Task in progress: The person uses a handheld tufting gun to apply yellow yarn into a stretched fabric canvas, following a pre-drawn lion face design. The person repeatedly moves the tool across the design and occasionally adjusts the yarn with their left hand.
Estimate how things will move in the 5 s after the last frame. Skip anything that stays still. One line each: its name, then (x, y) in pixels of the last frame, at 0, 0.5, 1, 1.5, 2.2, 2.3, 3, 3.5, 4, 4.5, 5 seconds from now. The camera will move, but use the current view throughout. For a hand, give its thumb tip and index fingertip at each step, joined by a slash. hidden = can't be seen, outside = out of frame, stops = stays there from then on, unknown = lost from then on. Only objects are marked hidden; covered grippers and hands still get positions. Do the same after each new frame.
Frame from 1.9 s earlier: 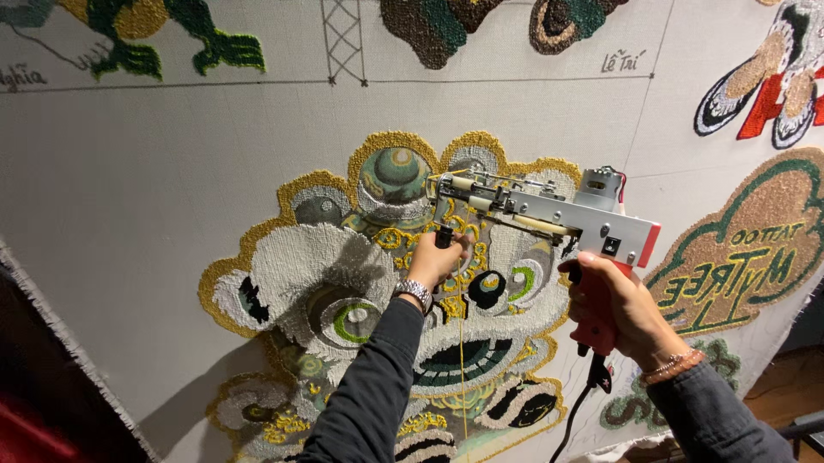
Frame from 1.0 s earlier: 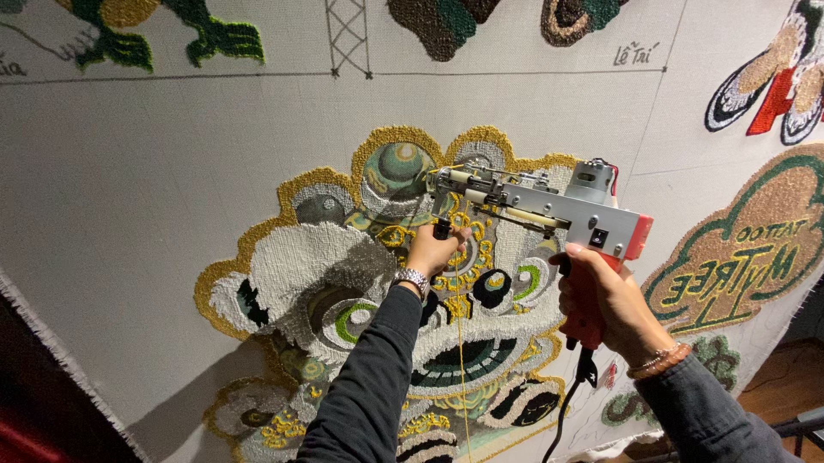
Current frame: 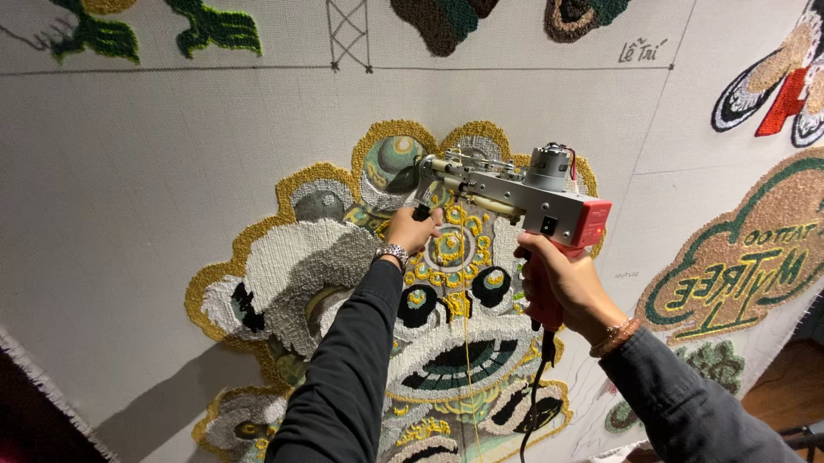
silver tufting gun with red handle: (530, 199) (528, 199) (526, 200) (525, 198) (515, 197) (514, 197) (510, 198) (583, 202) (589, 221) (574, 217) (554, 209)
left hand: (441, 209)/(437, 228) (440, 208)/(435, 225) (439, 204)/(437, 220) (439, 200)/(436, 217) (442, 193)/(441, 211) (443, 192)/(441, 211) (442, 193)/(441, 204) (481, 212)/(487, 213) (482, 232)/(490, 238) (472, 241)/(474, 247) (467, 228)/(462, 238)
right hand: (526, 239)/(525, 253) (521, 238)/(519, 256) (519, 241)/(520, 255) (517, 236)/(520, 253) (513, 241)/(527, 257) (512, 240)/(525, 254) (512, 244)/(524, 212) (603, 244)/(573, 240) (613, 265)/(577, 266) (596, 259)/(567, 263) (570, 253)/(554, 260)

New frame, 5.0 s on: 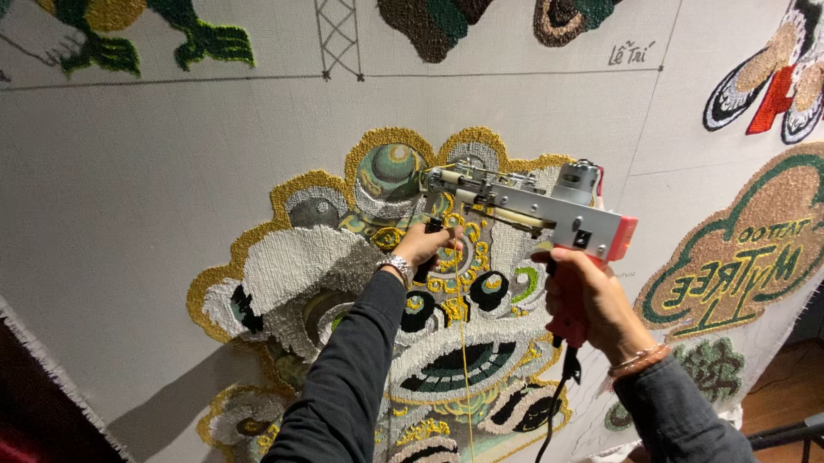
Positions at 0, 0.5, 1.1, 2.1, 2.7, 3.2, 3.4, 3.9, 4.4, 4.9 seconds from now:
silver tufting gun with red handle: (546, 211) (519, 207) (522, 207) (591, 225) (565, 220) (518, 213) (518, 212) (521, 209) (527, 202) (541, 208)
left hand: (461, 230)/(457, 240) (438, 219)/(432, 229) (438, 213)/(437, 223) (492, 238)/(493, 244) (475, 237)/(474, 243) (444, 219)/(437, 228) (432, 218)/(423, 227) (436, 214)/(427, 223) (447, 204)/(440, 217) (464, 217)/(466, 213)
right hand: (560, 254)/(545, 262) (516, 248)/(511, 266) (520, 245)/(513, 261) (610, 271)/(574, 273) (581, 261)/(551, 269) (518, 254)/(508, 265) (511, 250)/(501, 265) (515, 246)/(504, 263) (519, 241)/(517, 256) (544, 255)/(531, 255)

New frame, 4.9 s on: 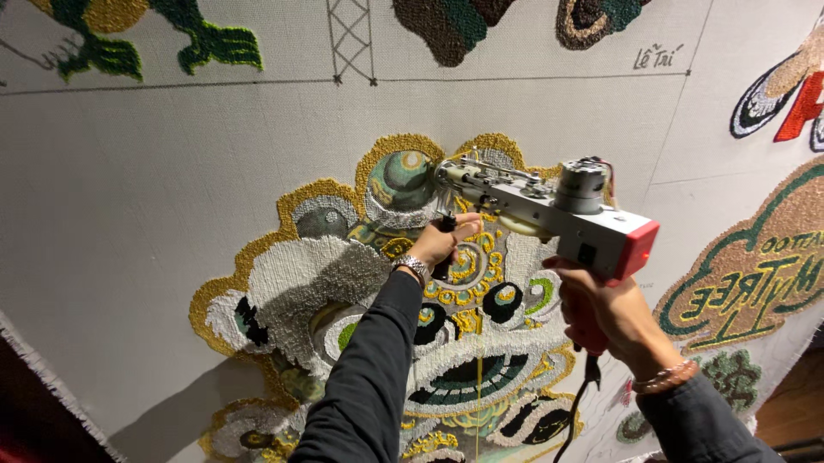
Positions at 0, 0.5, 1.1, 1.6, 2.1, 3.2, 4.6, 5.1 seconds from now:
silver tufting gun with red handle: (560, 219) (632, 255) (653, 301) (662, 315) (654, 320) (645, 323) (623, 245) (608, 229)
left hand: (477, 226)/(479, 221) (508, 247)/(519, 254) (439, 191)/(426, 189) (435, 183)/(429, 183) (436, 201)/(429, 204) (437, 188)/(429, 192) (512, 270)/(509, 274) (496, 252)/(498, 259)
right hand: (565, 270)/(550, 269) (654, 308)/(612, 299) (671, 359)/(623, 345) (682, 379)/(630, 362) (674, 381)/(624, 366) (666, 385)/(621, 373) (663, 298)/(612, 295) (646, 277)/(600, 278)

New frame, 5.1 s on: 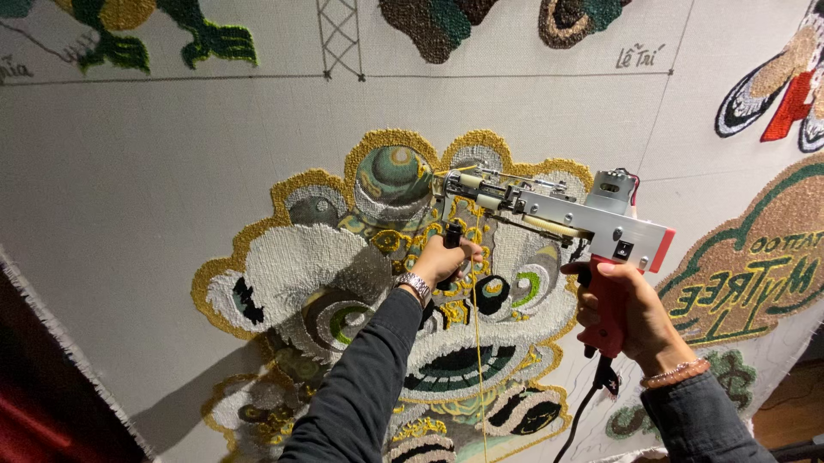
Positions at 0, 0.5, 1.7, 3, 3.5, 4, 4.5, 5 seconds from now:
silver tufting gun with red handle: (577, 223) (570, 222) (517, 209) (512, 213) (613, 214) (517, 246) (407, 299) (412, 320)
left hand: (475, 244)/(478, 252) (471, 243)/(474, 248) (434, 218)/(429, 233) (440, 208)/(438, 216) (496, 226)/(505, 229) (439, 279)/(446, 278) (360, 347)/(373, 359) (363, 375)/(372, 392)
right hand: (603, 267)/(565, 269) (597, 263)/(561, 266) (517, 252)/(509, 259) (509, 262)/(516, 260) (637, 260)/(596, 245) (584, 222)/(602, 190) (426, 181)/(431, 179) (428, 175)/(432, 176)

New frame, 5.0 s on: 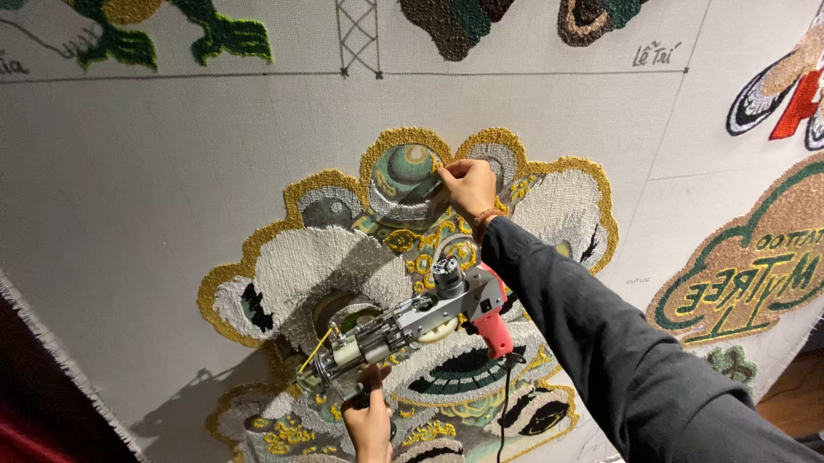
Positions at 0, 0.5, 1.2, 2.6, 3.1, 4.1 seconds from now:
silver tufting gun with red handle: (422, 319) (428, 318) (436, 329) (439, 337) (448, 340) (450, 335)
left hand: (374, 376)/(383, 393) (378, 371)/(388, 381) (380, 374)/(387, 372) (383, 384)/(387, 380) (388, 386)/(395, 387) (388, 381)/(390, 375)
right hand: (441, 170)/(445, 171) (438, 170)/(443, 172) (441, 174)/(447, 175) (447, 165)/(451, 163) (458, 175)/(453, 173) (497, 206)/(488, 212)

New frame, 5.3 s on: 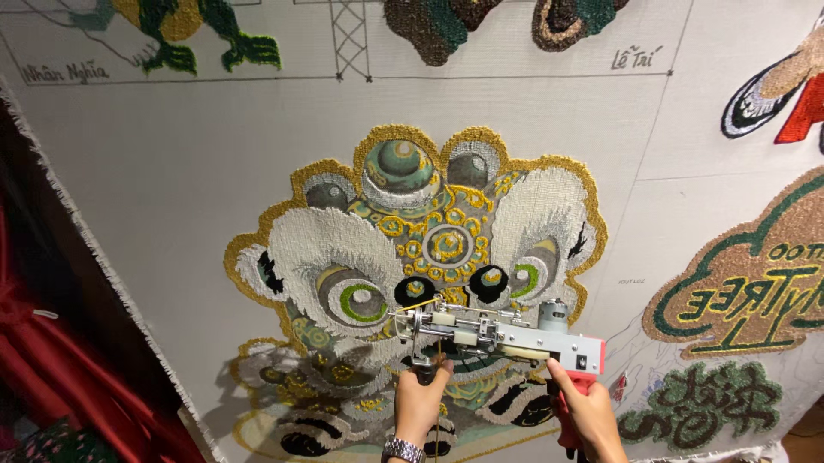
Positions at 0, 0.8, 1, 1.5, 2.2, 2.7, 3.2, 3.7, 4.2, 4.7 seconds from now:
silver tufting gun with red handle: (521, 342) (548, 350) (548, 350) (563, 357) (556, 350) (547, 330) (502, 260) (485, 244) (481, 244) (459, 235)
left hand: (450, 363)/(441, 374) (472, 368)/(468, 378) (468, 371)/(462, 380) (470, 381)/(467, 397) (469, 382)/(463, 391) (446, 341)/(447, 342) (420, 276)/(423, 276) (417, 258)/(413, 268) (418, 250)/(410, 265) (392, 248)/(386, 259)
right hand: (555, 366)/(557, 392) (582, 374)/(579, 397) (582, 375)/(579, 401) (594, 382)/(587, 396) (584, 377)/(583, 393) (575, 369)/(552, 373) (507, 294)/(510, 304) (477, 272)/(480, 284) (472, 274)/(475, 285) (445, 262)/(451, 277)

